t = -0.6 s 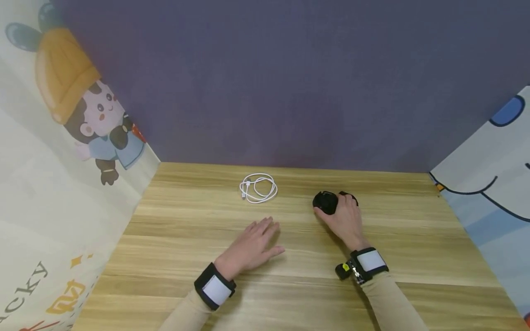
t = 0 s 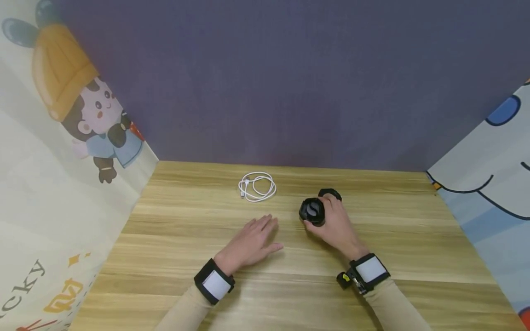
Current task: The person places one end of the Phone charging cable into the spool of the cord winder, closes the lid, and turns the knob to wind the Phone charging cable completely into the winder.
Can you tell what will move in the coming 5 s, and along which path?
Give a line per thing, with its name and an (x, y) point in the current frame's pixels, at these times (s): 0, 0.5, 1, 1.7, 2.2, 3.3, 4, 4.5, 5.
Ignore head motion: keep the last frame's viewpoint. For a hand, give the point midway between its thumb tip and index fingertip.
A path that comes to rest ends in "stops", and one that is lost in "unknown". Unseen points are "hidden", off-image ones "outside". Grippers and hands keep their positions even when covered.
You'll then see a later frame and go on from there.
black cord winder: (315, 209) (306, 220) (299, 231) (296, 237) stops
right hand: (316, 211) (306, 225) (300, 237) (297, 244) (299, 242) stops

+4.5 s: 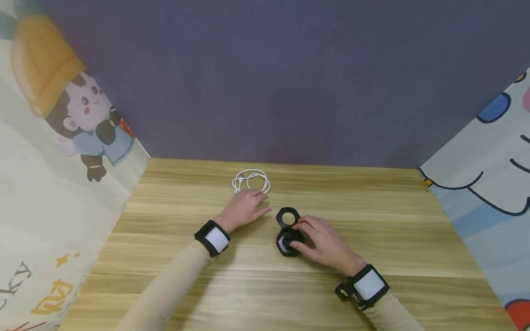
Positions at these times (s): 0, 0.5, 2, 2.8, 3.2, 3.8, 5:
white charging cable: (251, 181) (251, 180) (258, 188) (254, 201) (255, 205) (251, 194) (257, 177)
left hand: (271, 205) (267, 198) (249, 170) (243, 175) (244, 179) (214, 168) (152, 159)
right hand: (294, 238) (294, 239) (296, 221) (280, 196) (268, 191) (283, 195) (318, 193)

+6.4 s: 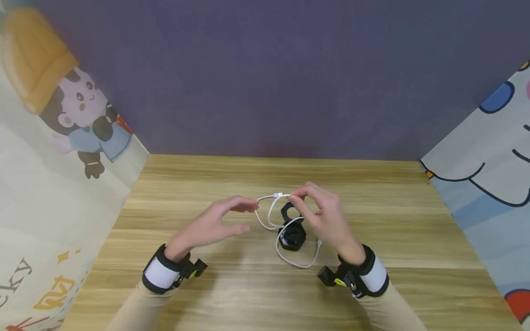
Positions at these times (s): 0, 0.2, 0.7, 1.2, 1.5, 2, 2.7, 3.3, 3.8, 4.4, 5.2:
white charging cable: (280, 219) (277, 223) (278, 224) (281, 197) (276, 192) (269, 187) (269, 182) (269, 183) (269, 184) (264, 225) (262, 245)
left hand: (257, 217) (274, 204) (288, 204) (275, 194) (251, 186) (217, 179) (195, 176) (188, 179) (192, 183) (211, 196) (226, 216)
right hand: (293, 200) (285, 204) (286, 204) (292, 206) (306, 205) (327, 199) (350, 193) (362, 193) (374, 193) (363, 194) (325, 205)

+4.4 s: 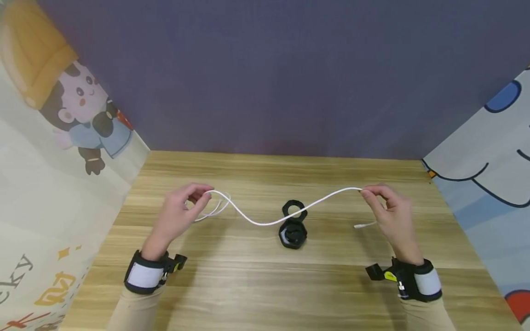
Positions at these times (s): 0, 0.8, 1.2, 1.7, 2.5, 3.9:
white charging cable: (265, 223) (263, 243) stops
left hand: (212, 194) (227, 214) (227, 224) (233, 228) (283, 223) (283, 223)
right hand: (366, 193) (327, 204) (313, 209) (305, 214) (288, 225) (295, 226)

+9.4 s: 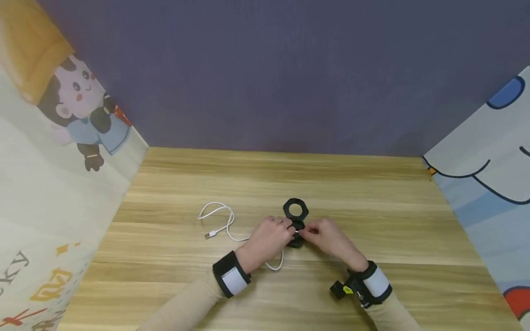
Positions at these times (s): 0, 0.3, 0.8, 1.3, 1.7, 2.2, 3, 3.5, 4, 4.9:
right hand: (306, 239) (306, 237) (306, 238) (306, 236) (305, 234) (308, 236) (309, 227) (310, 231) (295, 231) (293, 238)

